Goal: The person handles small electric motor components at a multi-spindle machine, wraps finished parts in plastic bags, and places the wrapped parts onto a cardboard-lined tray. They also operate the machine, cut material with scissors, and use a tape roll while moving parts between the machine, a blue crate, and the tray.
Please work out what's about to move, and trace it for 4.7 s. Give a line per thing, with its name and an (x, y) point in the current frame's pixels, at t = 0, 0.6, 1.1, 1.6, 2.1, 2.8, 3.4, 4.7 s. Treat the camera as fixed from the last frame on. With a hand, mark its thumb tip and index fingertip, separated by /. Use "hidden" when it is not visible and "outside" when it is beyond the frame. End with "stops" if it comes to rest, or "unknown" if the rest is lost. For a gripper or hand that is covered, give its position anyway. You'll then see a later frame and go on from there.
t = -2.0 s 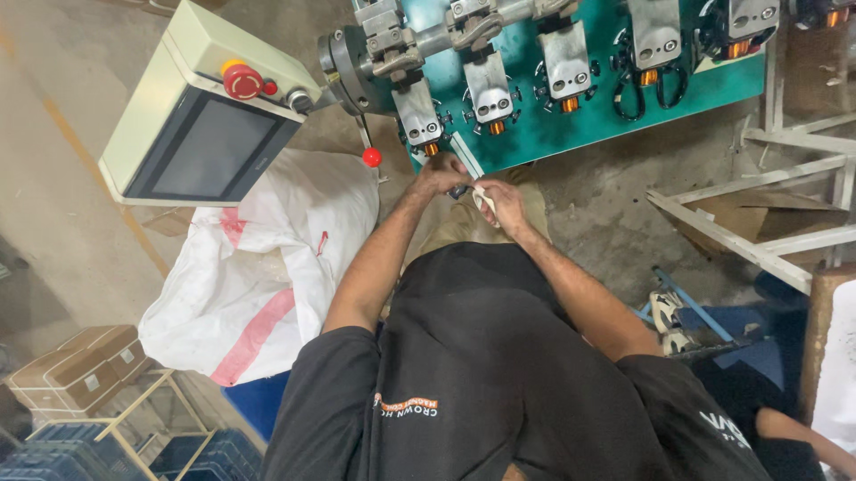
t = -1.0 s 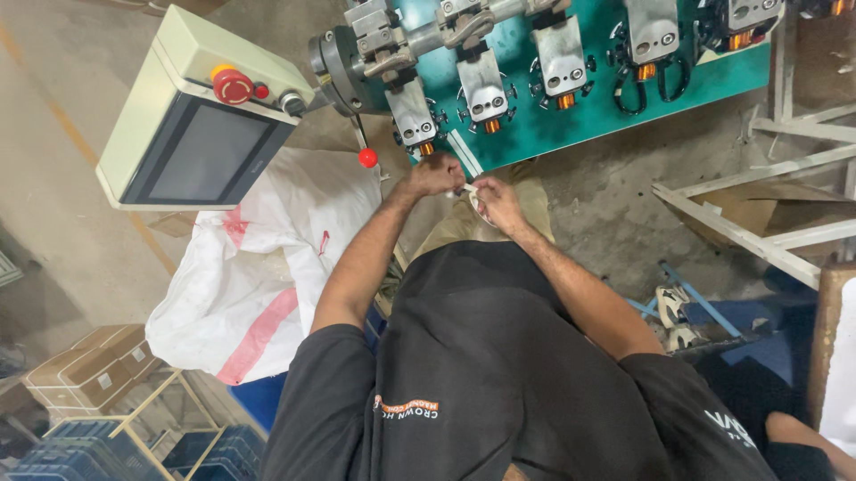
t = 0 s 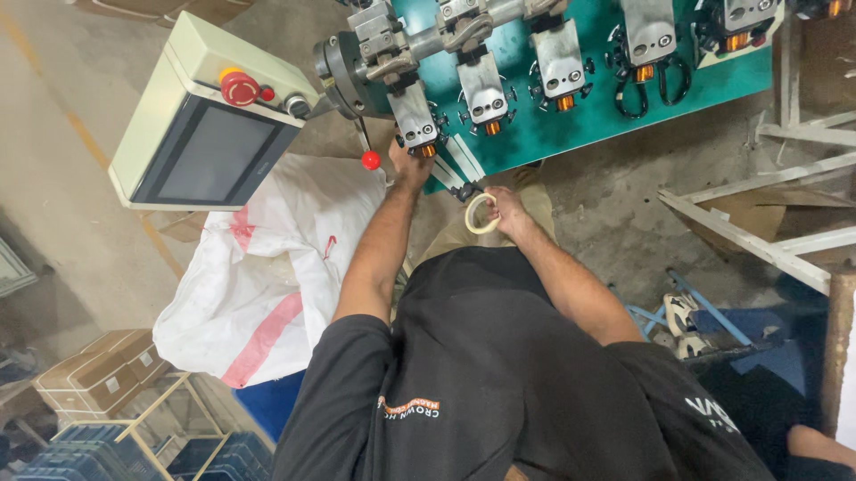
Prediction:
masking tape roll: (481, 214) (473, 214) (505, 222) (548, 79) stops
black-handled scissors: (650, 81) (650, 81) (650, 81) (650, 81) (620, 111) outside outside outside
left hand: (439, 140)/(431, 117) (449, 144)/(441, 137) (444, 141)/(432, 132) (387, 211)/(389, 219) (438, 180)/(441, 177) (742, 62)/(750, 47) outside outside
right hand: (479, 182)/(476, 183) (462, 184)/(465, 185) (498, 192)/(491, 191) (579, 96)/(596, 83) (591, 110)/(594, 131) outside outside outside

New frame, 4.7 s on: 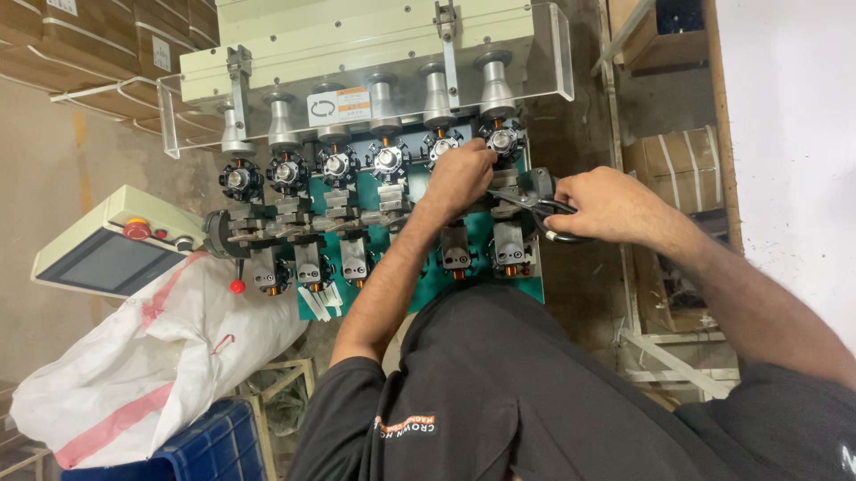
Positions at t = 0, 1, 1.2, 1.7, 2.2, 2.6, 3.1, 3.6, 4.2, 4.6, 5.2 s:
black-handled scissors: (540, 210) (505, 216) (502, 211) (422, 201) (460, 216) (416, 208) (351, 219) (374, 218) (293, 215) (333, 220) (251, 214)
left hand: (489, 167)/(488, 165) (422, 164)/(421, 161) (428, 179)/(432, 176) (382, 164)/(379, 168) (369, 179)/(372, 173) (338, 170)/(330, 170) (337, 151)/(340, 146) (325, 195)/(330, 182) (290, 160)/(294, 156) (278, 200)/(283, 190) (250, 190)/(249, 191)
right hand: (552, 226)/(568, 211) (515, 226)/(531, 213) (514, 222)/(531, 211) (435, 213)/(450, 194) (477, 228)/(494, 217) (434, 224)/(452, 207) (380, 230)/(400, 216) (397, 226)/(415, 212) (321, 223)/(342, 210) (358, 227)/(378, 217) (274, 230)/(294, 211)

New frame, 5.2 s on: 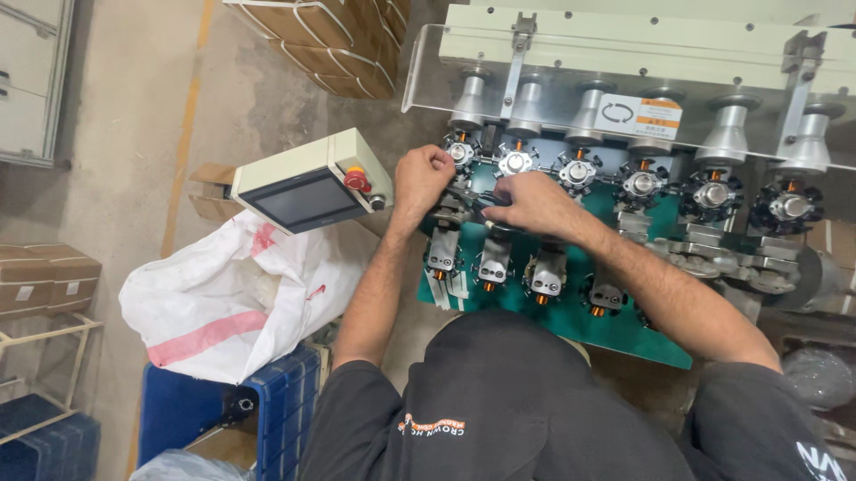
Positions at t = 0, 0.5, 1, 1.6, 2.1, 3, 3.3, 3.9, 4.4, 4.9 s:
black-handled scissors: (487, 200) (486, 223) (574, 329) (615, 316) stops
black stator with copper coil: (442, 264) (442, 264) (442, 264) (442, 264) (442, 264) (455, 305) (439, 298) (454, 304) (435, 301) (408, 326)
left hand: (450, 163)/(445, 163) (437, 161)/(439, 158) (439, 176)/(448, 168) (428, 273)/(435, 264) (416, 255)/(415, 244) (465, 310)/(463, 296) (450, 296)/(444, 284) (436, 283)/(457, 285) (440, 293)/(442, 286) (413, 319)/(413, 315)
right hand: (488, 219)/(505, 203) (488, 238)/(507, 230) (590, 351)/(589, 335) (599, 310)/(619, 305) (498, 338)/(510, 341) (466, 280)/(463, 285) (483, 308)/(482, 307) (471, 301)/(467, 293) (474, 312)/(480, 318) (469, 304)/(472, 313)

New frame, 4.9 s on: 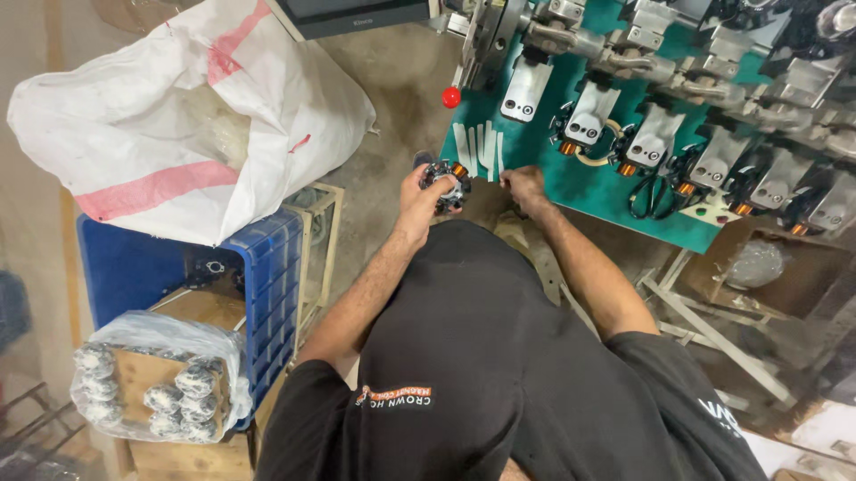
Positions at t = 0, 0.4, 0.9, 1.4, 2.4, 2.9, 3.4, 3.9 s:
black stator with copper coil: (445, 186) (488, 194) (542, 193) (508, 201) hidden hidden hidden hidden
black stator with copper coil: (579, 134) (579, 134) (579, 134) (579, 134) (543, 164) (538, 167) (536, 175) (540, 179)
strip of masking tape: (500, 155) (495, 158) (552, 173) (512, 186) hidden hidden hidden hidden
left hand: (452, 177)/(448, 173) (489, 204)/(494, 174) (544, 196)/(559, 171) (519, 190)/(522, 182) (553, 167)/(549, 142) (539, 151)/(537, 147) (532, 157)/(530, 156) (540, 164)/(530, 141)
right hand: (498, 168)/(500, 179) (510, 169)/(515, 179) (586, 175)/(583, 176) (525, 197)/(532, 186) (556, 143)/(543, 150) (566, 187)/(564, 180) (596, 212)/(592, 198) (585, 183)/(574, 171)

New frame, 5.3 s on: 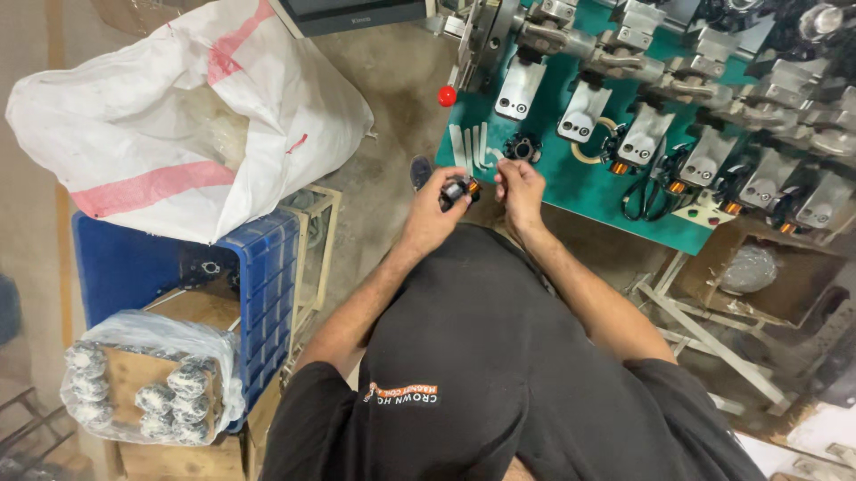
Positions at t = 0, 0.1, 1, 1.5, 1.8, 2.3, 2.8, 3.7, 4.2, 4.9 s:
black stator with copper coil: (457, 192) (477, 200) (541, 203) (531, 148) stops
black stator with copper coil: (630, 154) (630, 154) (630, 154) (630, 154) (630, 154) (629, 161) (567, 197) (558, 179) (544, 179) (482, 157)
strip of masking tape: (494, 156) (491, 159) (563, 211) hidden hidden hidden hidden hidden hidden hidden
left hand: (467, 200)/(458, 173) (475, 212)/(478, 177) (541, 225)/(568, 167) (532, 131)/(532, 128) (562, 142)/(560, 155) (634, 98)/(640, 96) (551, 197)/(567, 172) (550, 169)/(550, 145) (541, 161)/(533, 141) (478, 150)/(476, 140)
right hand: (503, 159)/(500, 168) (505, 171)/(501, 178) (560, 226)/(574, 203) (542, 146)/(547, 143) (626, 164)/(582, 172) (667, 136)/(616, 144) (579, 160)/(556, 169) (593, 188)/(587, 189) (573, 184)/(572, 173) (506, 179)/(505, 181)

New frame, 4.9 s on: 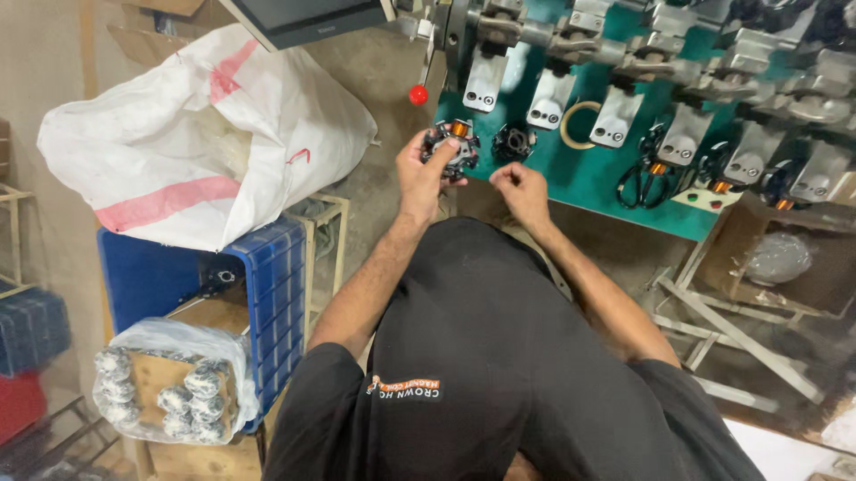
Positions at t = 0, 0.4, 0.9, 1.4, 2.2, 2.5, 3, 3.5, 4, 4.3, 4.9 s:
black stator with copper coil: (514, 146) (514, 146) (514, 146) (518, 144) (526, 140) (545, 180) (718, 474) outside hidden hidden hidden
black stator with copper coil: (514, 139) (514, 139) (514, 139) (519, 139) (528, 138) (549, 175) (724, 477) outside hidden hidden hidden
black stator with copper coil: (451, 148) (414, 186) (461, 188) (524, 187) (536, 136) (561, 173) (728, 479) outside hidden hidden hidden
black stator with copper coil: (669, 155) (669, 155) (669, 155) (669, 155) (669, 155) (669, 155) (669, 155) (666, 152) (665, 159) (607, 186) (564, 186)
strip of masking tape: hidden (471, 146) (464, 159) (534, 175) hidden hidden hidden hidden hidden hidden hidden
left hand: (453, 144)/(452, 135) (422, 182)/(422, 178) (469, 192)/(464, 164) (522, 191)/(524, 159) (539, 127)/(529, 103) (558, 177)/(554, 161) (624, 130)/(633, 130) (645, 98)/(647, 113) (668, 96)/(676, 102) (604, 189)/(609, 162) (564, 177)/(557, 155)
right hand: (490, 172)/(491, 174) (474, 159)/(476, 169) (492, 178)/(504, 186) (546, 190)/(552, 167) (528, 133)/(540, 129) (555, 160)/(542, 172) (733, 468)/(717, 461) (731, 357)/(732, 352) (699, 125)/(648, 129) (626, 150)/(616, 148) (583, 165)/(581, 157)

